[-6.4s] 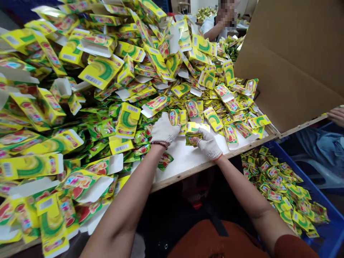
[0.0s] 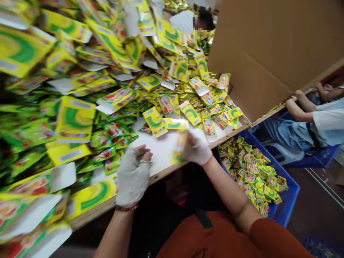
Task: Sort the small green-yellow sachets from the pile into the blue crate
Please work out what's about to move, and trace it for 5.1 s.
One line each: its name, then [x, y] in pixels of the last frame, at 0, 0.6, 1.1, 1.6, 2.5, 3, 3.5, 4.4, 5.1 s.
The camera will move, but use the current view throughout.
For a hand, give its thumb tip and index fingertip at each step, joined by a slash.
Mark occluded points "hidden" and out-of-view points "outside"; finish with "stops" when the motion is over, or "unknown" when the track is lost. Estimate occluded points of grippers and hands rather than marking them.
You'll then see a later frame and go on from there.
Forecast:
yellow watermelon-print carton: [155, 122] [155, 122] [155, 122] [155, 122] [155, 122] [155, 122] [159, 121] [165, 140] [168, 146]
bunch of green-yellow sachets: hidden [137, 160] [157, 153] [164, 141] [162, 138] [169, 140] [178, 138] [181, 132] [175, 139]
right hand: [190, 138]/[180, 144] [171, 145]/[172, 147] [200, 132]/[199, 129] [203, 126]/[203, 121] [185, 144]/[190, 140] [171, 137]/[176, 133] [177, 135]/[177, 130] [178, 128]/[181, 126] [171, 137]/[173, 140]

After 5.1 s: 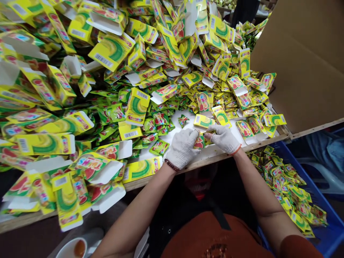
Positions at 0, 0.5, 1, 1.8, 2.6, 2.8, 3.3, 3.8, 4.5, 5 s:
yellow watermelon-print carton: [199, 141] [200, 140] [200, 141] [199, 134] [191, 136] [198, 142] [198, 146] [199, 150] [200, 153] [328, 185]
left hand: [197, 144]/[197, 133] [197, 144]/[197, 134] [197, 145]/[197, 132] [200, 141]/[194, 131] [193, 135]/[186, 132] [200, 142]/[194, 136] [197, 141]/[193, 134] [195, 140]/[193, 138] [195, 149]/[196, 146] [182, 122]/[183, 120]
right hand: [205, 134]/[206, 137] [207, 136]/[206, 135] [204, 139]/[203, 140] [206, 134]/[209, 136] [199, 137]/[201, 137] [203, 140]/[204, 142] [201, 139]/[201, 134] [198, 135]/[197, 137] [197, 144]/[198, 144] [239, 115]/[231, 116]

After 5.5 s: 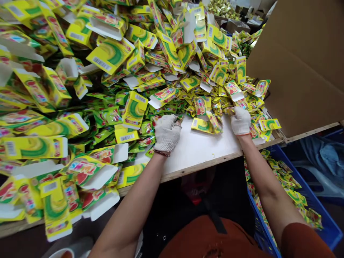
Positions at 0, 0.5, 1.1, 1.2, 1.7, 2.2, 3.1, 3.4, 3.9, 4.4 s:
yellow watermelon-print carton: [202, 125] [202, 125] [202, 125] [202, 125] [202, 131] [206, 154] [202, 144] [199, 146] [196, 149] [198, 155]
bunch of green-yellow sachets: [177, 123] [198, 133] [201, 134] [203, 136] [221, 126] [221, 127] [205, 141] hidden hidden hidden
left hand: [181, 122]/[180, 125] [197, 136]/[192, 132] [201, 137]/[199, 132] [201, 135]/[200, 131] [194, 134]/[195, 122] [204, 154]/[194, 146] [196, 149]/[197, 135] [196, 149]/[198, 138] [198, 146]/[200, 128] [197, 145]/[191, 135]
right hand: [231, 114]/[229, 111] [196, 136]/[200, 136] [200, 136]/[202, 131] [202, 135]/[203, 133] [220, 123]/[219, 121] [218, 124]/[217, 123] [204, 141]/[201, 139] [204, 140]/[201, 137] [197, 144]/[197, 148] [203, 141]/[201, 140]

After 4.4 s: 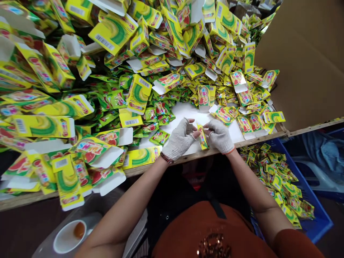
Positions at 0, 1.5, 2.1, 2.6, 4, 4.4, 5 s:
yellow watermelon-print carton: [203, 137] [197, 142] [329, 173] hidden hidden hidden hidden
yellow watermelon-print carton: [222, 115] [222, 115] [222, 115] [222, 115] [222, 115] [222, 115] [230, 122]
bunch of green-yellow sachets: hidden hidden hidden [165, 135] [203, 122] [207, 120] [246, 121]
left hand: [200, 133]/[194, 123] [196, 129]/[195, 132] [164, 139]/[171, 132] [161, 134]/[164, 132] [199, 116]/[196, 116] [210, 122]/[202, 122] [228, 130]/[224, 127]
right hand: [205, 129]/[204, 128] [201, 126]/[203, 132] [256, 108]/[240, 109] [236, 113]/[235, 112] [204, 121]/[204, 127] [207, 119]/[206, 118] [249, 114]/[248, 110]

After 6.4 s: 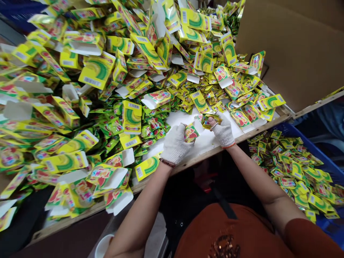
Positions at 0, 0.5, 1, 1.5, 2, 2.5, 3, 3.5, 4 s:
bunch of green-yellow sachets: [210, 122] [206, 124] [203, 129] [202, 130] hidden hidden hidden hidden hidden
left hand: [192, 139]/[186, 129] [197, 139]/[188, 132] [196, 139]/[190, 133] [200, 140]/[190, 134] [195, 138]/[190, 130] [193, 137]/[187, 127] [193, 135]/[187, 125] [195, 135]/[187, 124] [196, 140]/[197, 136]
right hand: [208, 117]/[208, 116] [203, 118]/[204, 120] [198, 128]/[200, 129] [201, 127]/[201, 128] [201, 132]/[200, 129] [199, 130]/[198, 124] [197, 130]/[196, 127] [190, 133]/[190, 128] [199, 136]/[191, 135]

